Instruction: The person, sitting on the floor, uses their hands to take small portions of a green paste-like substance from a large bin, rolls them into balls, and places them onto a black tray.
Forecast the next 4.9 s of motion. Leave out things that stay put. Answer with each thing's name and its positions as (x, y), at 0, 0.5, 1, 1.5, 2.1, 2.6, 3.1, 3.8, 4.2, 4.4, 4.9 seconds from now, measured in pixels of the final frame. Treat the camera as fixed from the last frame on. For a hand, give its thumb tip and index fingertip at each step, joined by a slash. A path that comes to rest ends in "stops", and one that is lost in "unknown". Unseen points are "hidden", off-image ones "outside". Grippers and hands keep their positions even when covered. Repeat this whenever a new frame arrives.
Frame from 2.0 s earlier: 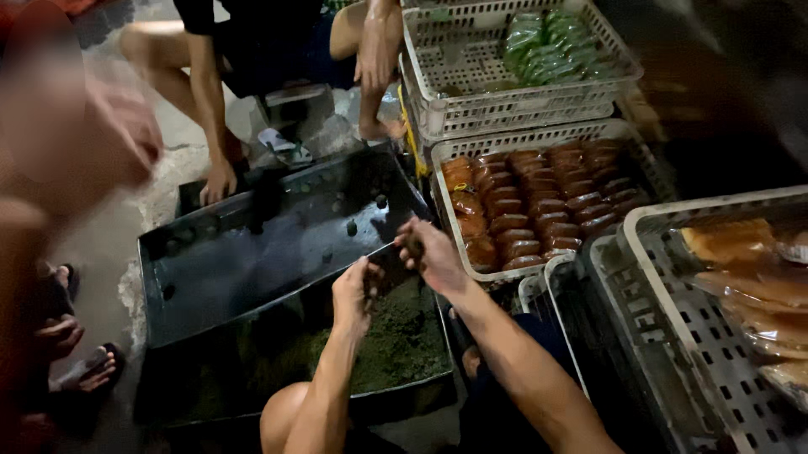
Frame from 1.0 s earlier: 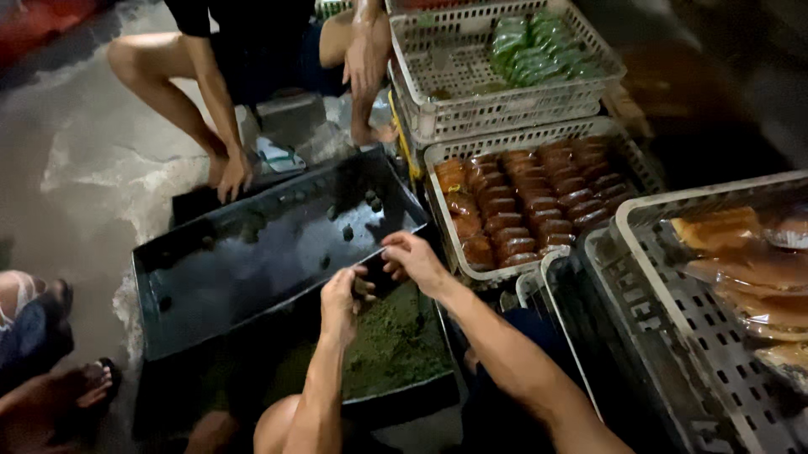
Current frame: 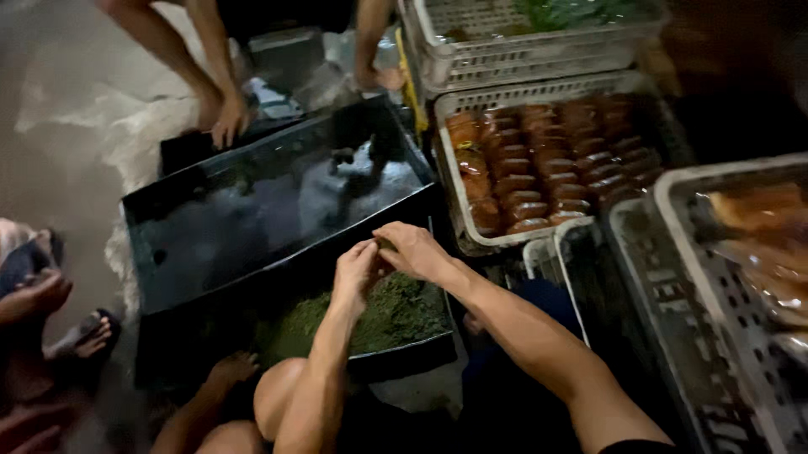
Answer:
small portion of green paste: (380, 247) (410, 234) hidden hidden hidden hidden hidden hidden hidden hidden hidden
lump of green paste: hidden hidden hidden hidden hidden hidden hidden (448, 305) (391, 269) (391, 267) (390, 261)
left hand: (372, 243)/(382, 243) (372, 252)/(376, 254) (384, 263)/(371, 252) (389, 256)/(377, 261) (371, 244)/(357, 237) (377, 245)/(365, 239) (370, 243)/(360, 236) (373, 251)/(362, 243) (387, 250)/(381, 265) (368, 240)/(383, 269) (370, 241)/(366, 254)
right hand: (382, 250)/(377, 230) (406, 212)/(395, 222) (386, 242)/(384, 236) (385, 216)/(387, 214) (395, 183)/(402, 212) (414, 313)/(412, 329) (429, 285)/(434, 266) (447, 303)/(444, 295) (380, 279)/(380, 260) (376, 276)/(372, 239) (390, 263)/(388, 253)

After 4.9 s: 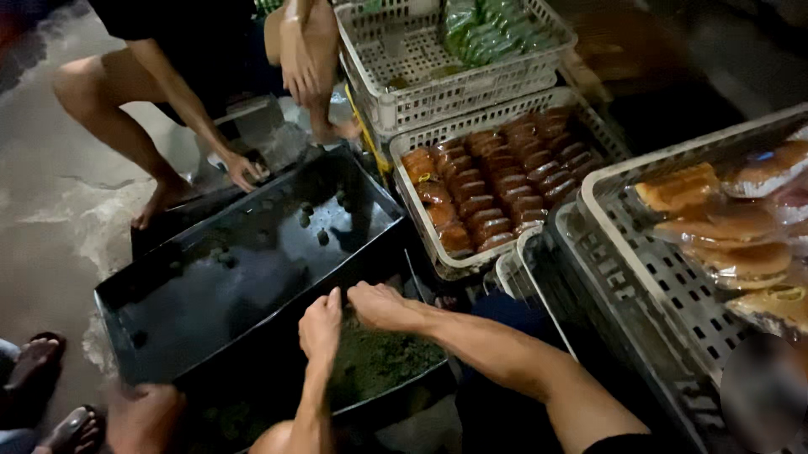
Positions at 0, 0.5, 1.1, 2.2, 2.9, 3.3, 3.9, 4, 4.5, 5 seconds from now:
lump of green paste: (355, 304) (351, 298) (347, 301) (340, 305) stops
left hand: (332, 289)/(332, 303) (338, 297)/(343, 299) (337, 298)/(338, 303) (324, 290)/(340, 313) (328, 291)/(336, 310) (312, 289)/(322, 314) (334, 294)/(339, 317) (334, 293)/(343, 318) (334, 295)/(341, 298) (321, 291)/(338, 298)
right hand: (355, 307)/(352, 298) (355, 310)/(354, 296) (360, 305)/(360, 294) (341, 313)/(345, 298) (340, 299)/(351, 299) (347, 279)/(354, 293) (358, 307)/(355, 297) (350, 302)/(357, 297) (363, 305)/(359, 295) (345, 286)/(353, 287)

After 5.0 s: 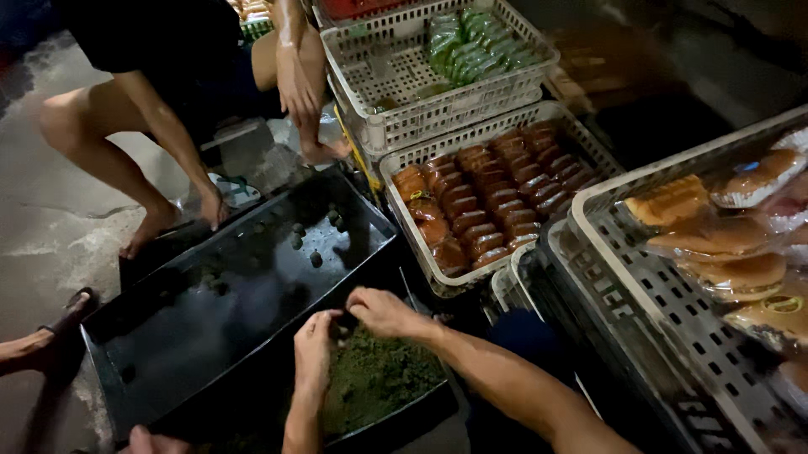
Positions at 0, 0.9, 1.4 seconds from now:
right hand: (347, 305)/(355, 305) (351, 317)/(354, 311) (366, 269)/(360, 273)

